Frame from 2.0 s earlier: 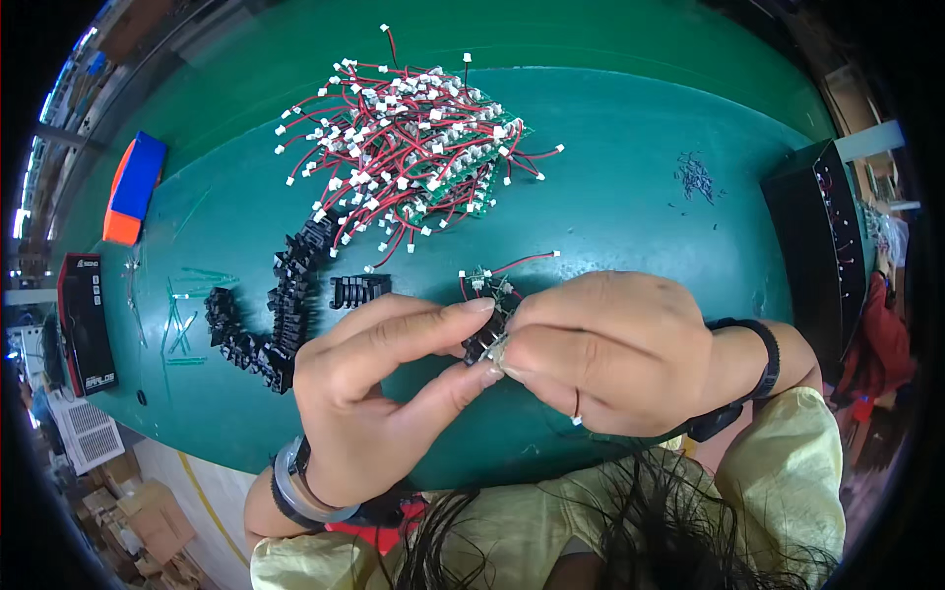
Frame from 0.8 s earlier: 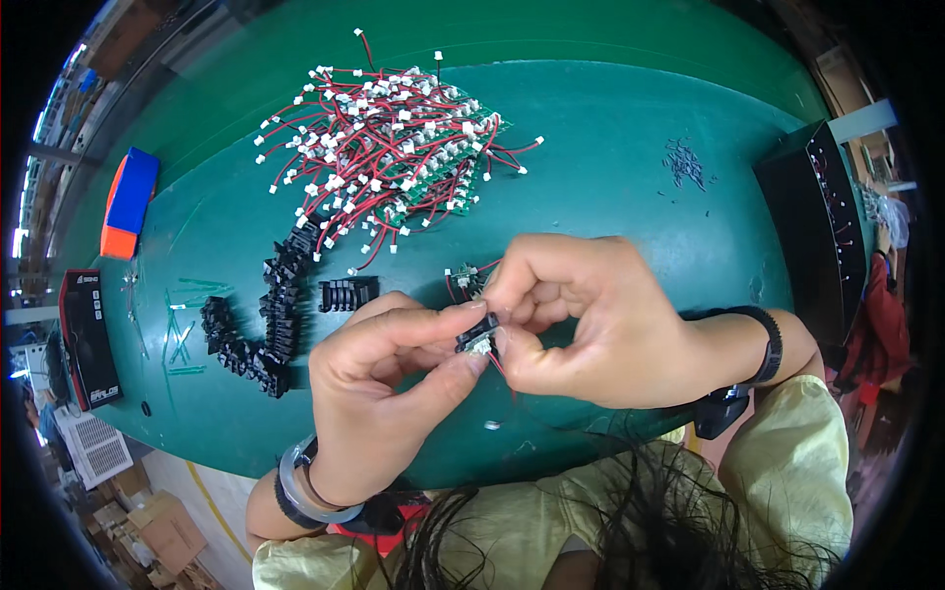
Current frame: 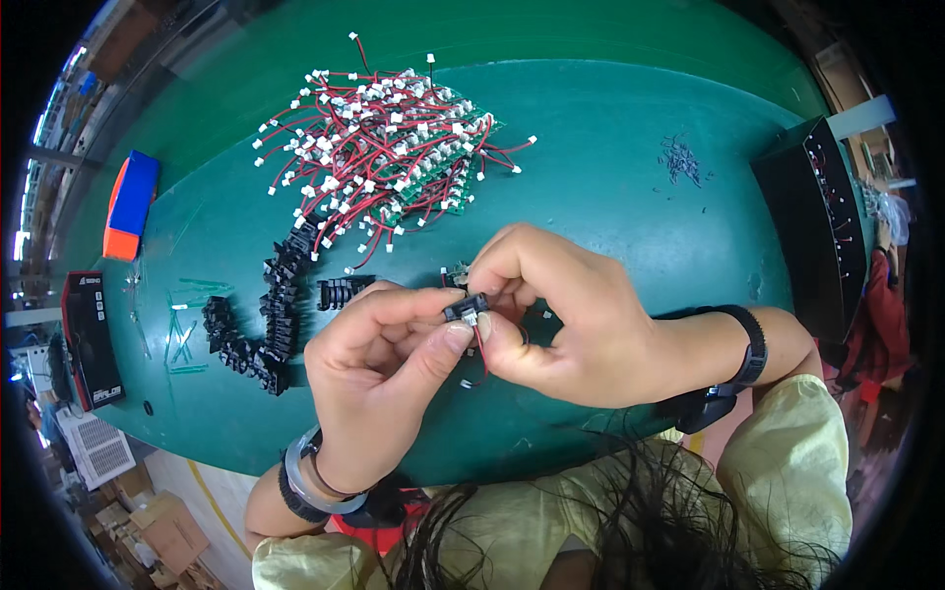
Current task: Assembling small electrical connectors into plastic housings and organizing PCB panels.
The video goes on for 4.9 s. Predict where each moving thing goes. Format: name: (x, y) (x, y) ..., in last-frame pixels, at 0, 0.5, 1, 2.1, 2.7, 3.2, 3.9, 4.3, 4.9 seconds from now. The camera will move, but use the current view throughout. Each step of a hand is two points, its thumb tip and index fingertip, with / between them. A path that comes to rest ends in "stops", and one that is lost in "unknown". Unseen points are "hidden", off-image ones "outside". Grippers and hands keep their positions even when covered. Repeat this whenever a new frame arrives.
small green circuit board with red wire: (470, 316) (467, 312) (461, 297) hidden hidden hidden hidden hidden hidden
small green circuit board with red wire: hidden hidden hidden hidden (482, 271) (462, 301) (459, 322) (447, 358) (441, 364)
black plastic housing: (366, 288) (366, 288) (366, 288) (366, 288) hidden hidden (393, 311) (407, 322) (417, 324)
black plastic housing: (351, 292) (351, 292) (351, 292) (351, 292) hidden hidden (378, 317) (392, 328) (406, 339)
black plastic housing: (338, 294) (338, 294) (338, 294) (338, 294) hidden hidden (365, 324) (377, 335) (394, 344)
black plastic housing: (325, 295) (325, 295) (325, 295) (325, 295) (325, 295) (325, 295) (350, 336) (366, 343) hidden
left hand: (461, 336)/(452, 288) (469, 342)/(449, 274) (446, 327)/(445, 279) (492, 440)/(505, 403) (425, 345)/(419, 303) (457, 327)/(444, 291) (362, 349)/(344, 313) (373, 357)/(370, 315) (406, 364)/(390, 326)
right hand: (485, 327)/(481, 284) (489, 316)/(488, 300) (502, 332)/(459, 273) (553, 277)/(529, 252) (508, 279)/(506, 260) (482, 313)/(467, 285) (496, 326)/(479, 310) (473, 362)/(455, 351) (461, 366)/(440, 351)

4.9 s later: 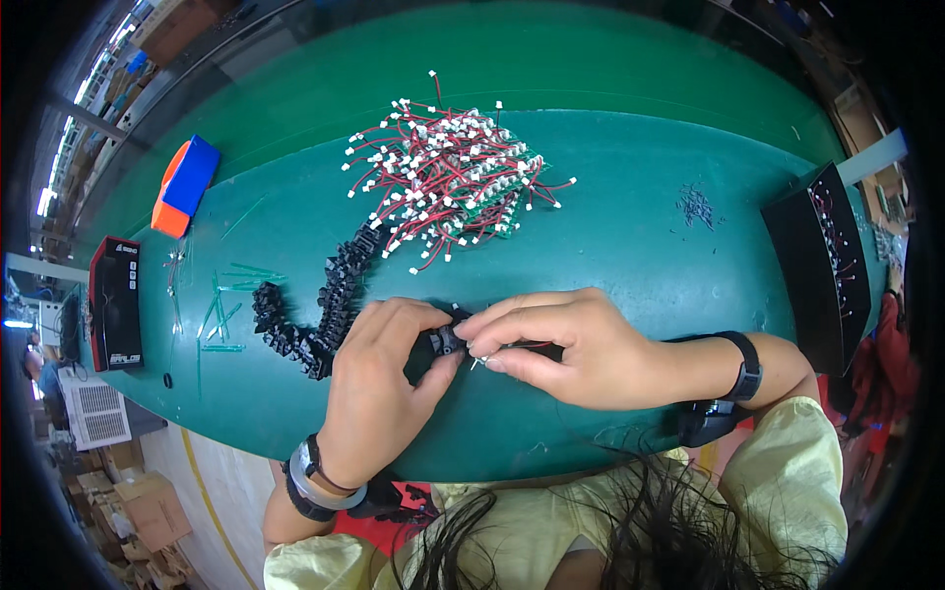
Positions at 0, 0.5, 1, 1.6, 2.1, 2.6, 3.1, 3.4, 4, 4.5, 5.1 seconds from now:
small green circuit board with red wire: (480, 358) (485, 346) (504, 323) (493, 303) (500, 308) (500, 305) (499, 309) (499, 312) (495, 325) (505, 324) (513, 336)
black plastic housing: (459, 327) (458, 331) (485, 333) (483, 316) (485, 322) (491, 326) (489, 325) (488, 325) (496, 313) (501, 313) (508, 328)
left hand: (445, 361)/(437, 324) (429, 351)/(431, 337) (476, 341)/(462, 316) (501, 334)/(448, 241) (505, 338)/(446, 241) (509, 349)/(412, 226) (513, 345)/(382, 210) (515, 349)/(386, 216) (494, 343)/(403, 219) (489, 333)/(434, 235) (499, 345)/(438, 245)
right hand: (497, 362)/(481, 347) (499, 349)/(481, 337) (523, 332)/(516, 310) (519, 324)/(516, 302) (525, 324)/(516, 308) (529, 328)/(521, 305) (530, 323)/(518, 307) (522, 323)/(510, 307) (510, 329)/(505, 306) (528, 326)/(515, 308) (530, 334)/(518, 315)

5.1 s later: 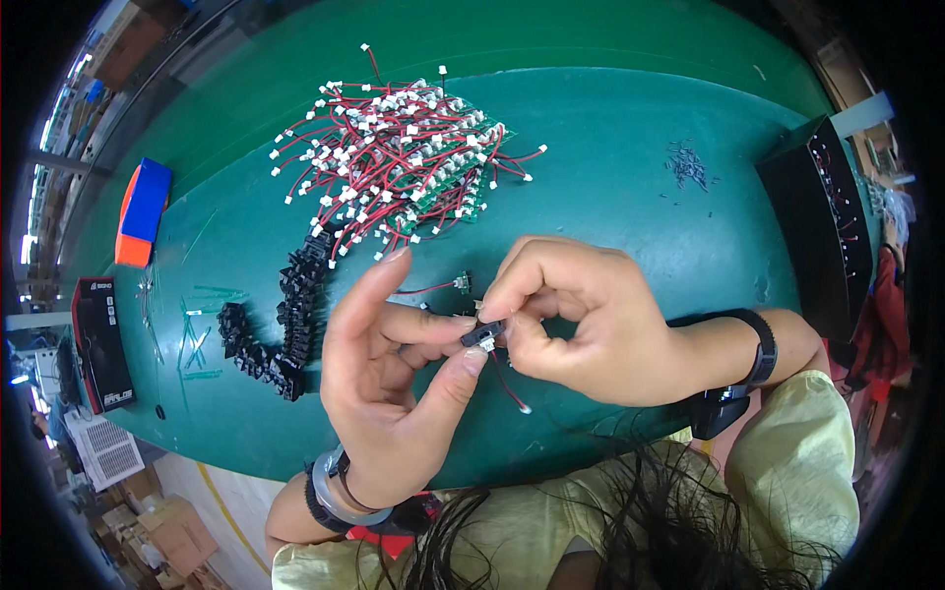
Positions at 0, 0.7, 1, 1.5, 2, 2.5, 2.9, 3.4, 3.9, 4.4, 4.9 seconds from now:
small green circuit board with red wire: (487, 342) (485, 327) (471, 316) (478, 310) (840, 221) hidden hidden hidden hidden hidden hidden
black plastic housing: (481, 333) (480, 313) (463, 308) (472, 304) (839, 216) hidden hidden hidden hidden hidden hidden
small green circuit board with red wire: hidden hidden hidden hidden (509, 302) (509, 302) (538, 273) (534, 304) (535, 306) (451, 340) (490, 352)
black plastic housing: hidden hidden hidden hidden hidden hidden (420, 355) (386, 359) (412, 352) (428, 343) (419, 346)
black plastic housing: hidden hidden hidden hidden hidden hidden (408, 355) (377, 360) (399, 356) hidden hidden
black plastic housing: (408, 362) (408, 362) (408, 362) (408, 362) (408, 362) (408, 362) (408, 362) (366, 369) (384, 367) hidden hidden
left hand: (472, 354)/(386, 249) (488, 341)/(431, 244) (481, 344)/(458, 276) (479, 336)/(454, 268) (465, 361)/(464, 320) (441, 382)/(439, 359) (396, 396)/(374, 374) (385, 372)/(364, 328) (417, 366)/(401, 334) (425, 367)/(406, 330) (423, 364)/(397, 335)
right hand: (508, 335)/(491, 316) (497, 329)/(492, 294) (497, 326)/(495, 311) (506, 317)/(497, 298) (844, 235)/(848, 228) (573, 280)/(558, 255) (553, 287)/(539, 263) (560, 314)/(540, 293) (553, 310)/(533, 299) (468, 337)/(432, 262) (510, 358)/(501, 333)

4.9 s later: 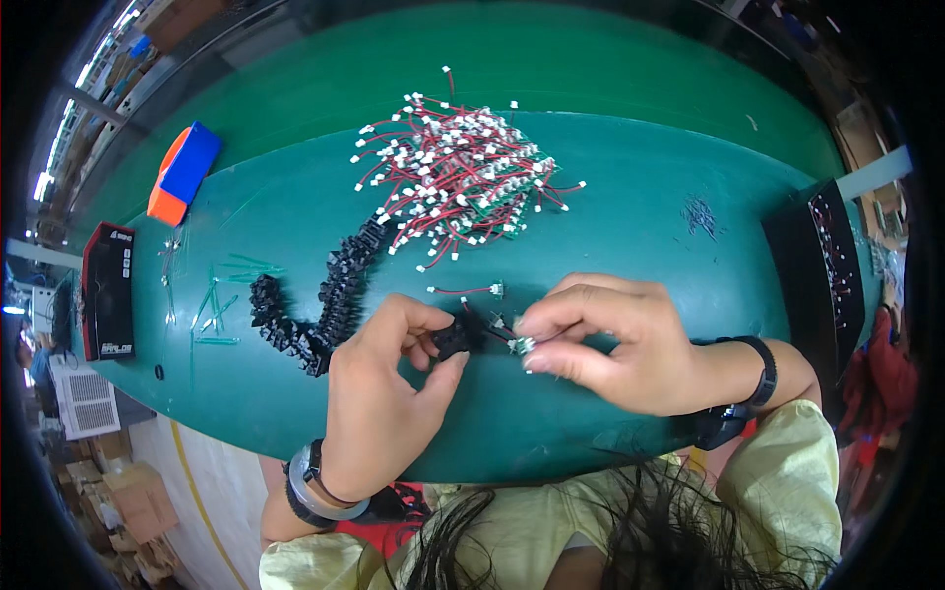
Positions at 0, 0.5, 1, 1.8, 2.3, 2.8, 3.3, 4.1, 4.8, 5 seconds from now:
small green circuit board with red wire: (521, 345) (511, 342) (506, 332) (493, 333) (491, 336) (495, 346) (508, 348) (503, 346) (493, 330) (481, 329)
black plastic housing: (453, 338) (483, 334) (481, 332) (484, 337) (486, 324) (490, 336) (498, 345) (496, 341) (486, 333) (475, 335)
left hand: (452, 357)/(435, 325) (498, 357)/(469, 313) (490, 353)/(464, 314) (492, 351)/(483, 314) (499, 352)/(477, 310) (504, 366)/(504, 310) (500, 367)/(512, 320) (496, 359)/(497, 325) (498, 359)/(485, 305) (497, 357)/(478, 304)
right hand: (536, 355)/(532, 330) (525, 363)/(523, 340) (526, 352)/(528, 323) (519, 349)/(520, 332) (516, 332)/(504, 311) (518, 338)/(506, 311) (517, 355)/(521, 319) (518, 351)/(519, 329) (521, 339)/(517, 321) (510, 341)/(509, 325)

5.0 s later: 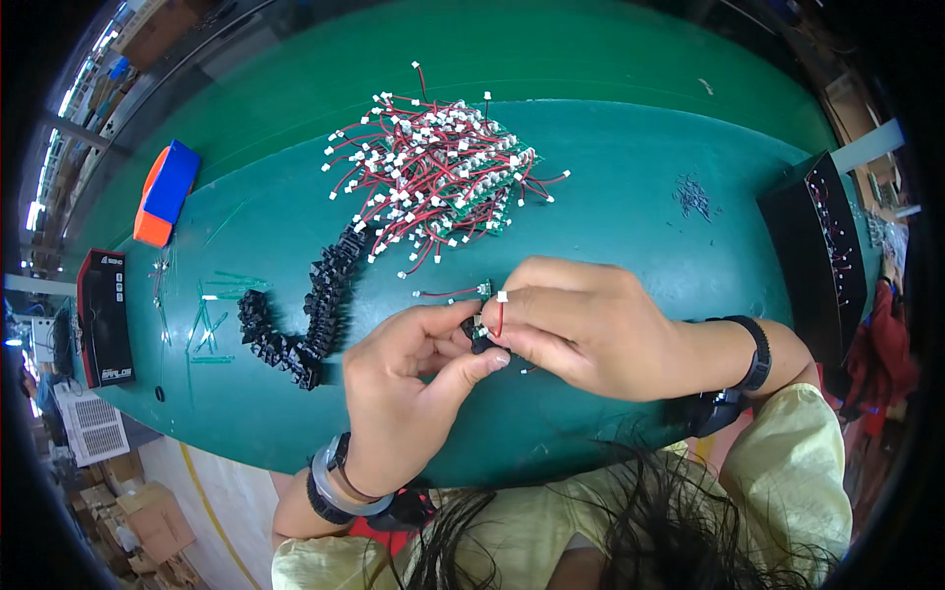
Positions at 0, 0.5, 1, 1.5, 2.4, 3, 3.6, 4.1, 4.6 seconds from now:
small green circuit board with red wire: (481, 327) (817, 228) hidden hidden hidden hidden hidden hidden hidden
black plastic housing: (475, 333) (811, 228) hidden hidden hidden hidden hidden hidden hidden
small green circuit board with red wire: (484, 288) (484, 288) (484, 288) (558, 295) (489, 328) (505, 314) (505, 337) (501, 333) (491, 318)
black plastic housing: hidden hidden (458, 334) (454, 332) (471, 327) (485, 324) (490, 329) (487, 327) (480, 320)
black plastic housing: hidden hidden (444, 335) (436, 333) (436, 310) (435, 294) stops
left hand: (499, 355)/(477, 301) (464, 374)/(458, 319) (436, 301)/(427, 270) (459, 352)/(441, 317) (482, 354)/(468, 299) (487, 352)/(485, 285) (495, 360)/(489, 295) (494, 361)/(486, 294) (491, 348)/(480, 290)
right hand: (512, 338)/(510, 322) (819, 250)/(821, 246) (568, 285)/(564, 262) (549, 316)/(553, 294) (511, 333)/(499, 313) (535, 329)/(518, 317) (537, 347)/(523, 336) (537, 351)/(525, 335) (521, 332)/(507, 311)

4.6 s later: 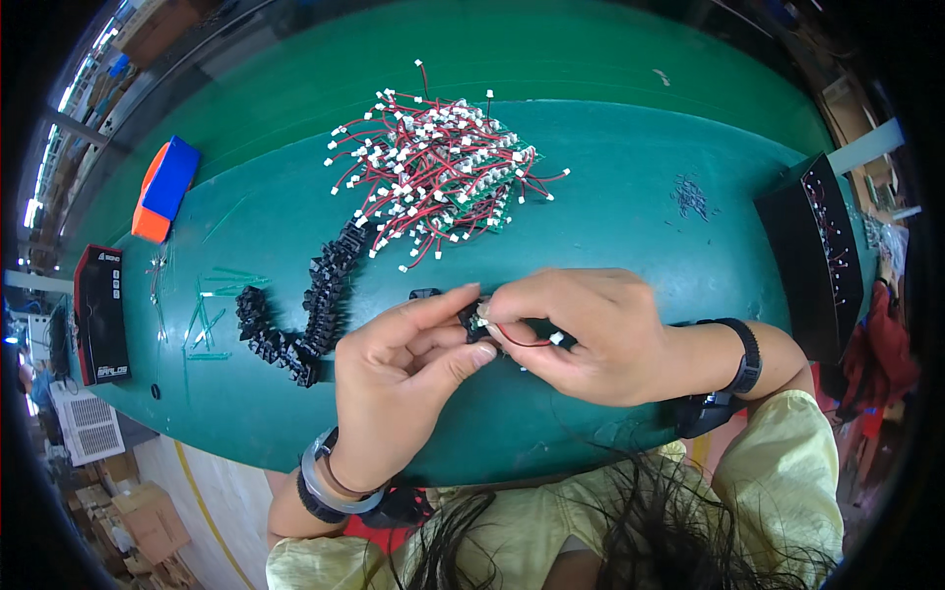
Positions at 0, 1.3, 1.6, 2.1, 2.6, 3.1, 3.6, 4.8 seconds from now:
small green circuit board with red wire: (481, 317) (487, 331) (488, 329) (484, 330) (487, 336) (482, 322) (486, 330) (488, 317)
left hand: (482, 348)/(471, 291) (482, 349)/(486, 296) (479, 348)/(487, 298) (482, 349)/(489, 294) (478, 359)/(489, 306) (472, 336)/(477, 297) (479, 342)/(484, 301) (483, 345)/(466, 292)
right hand: (512, 332)/(497, 311) (506, 340)/(491, 293) (502, 342)/(494, 303) (510, 330)/(513, 307) (511, 343)/(500, 304) (501, 340)/(489, 291) (506, 345)/(494, 305) (514, 328)/(510, 306)

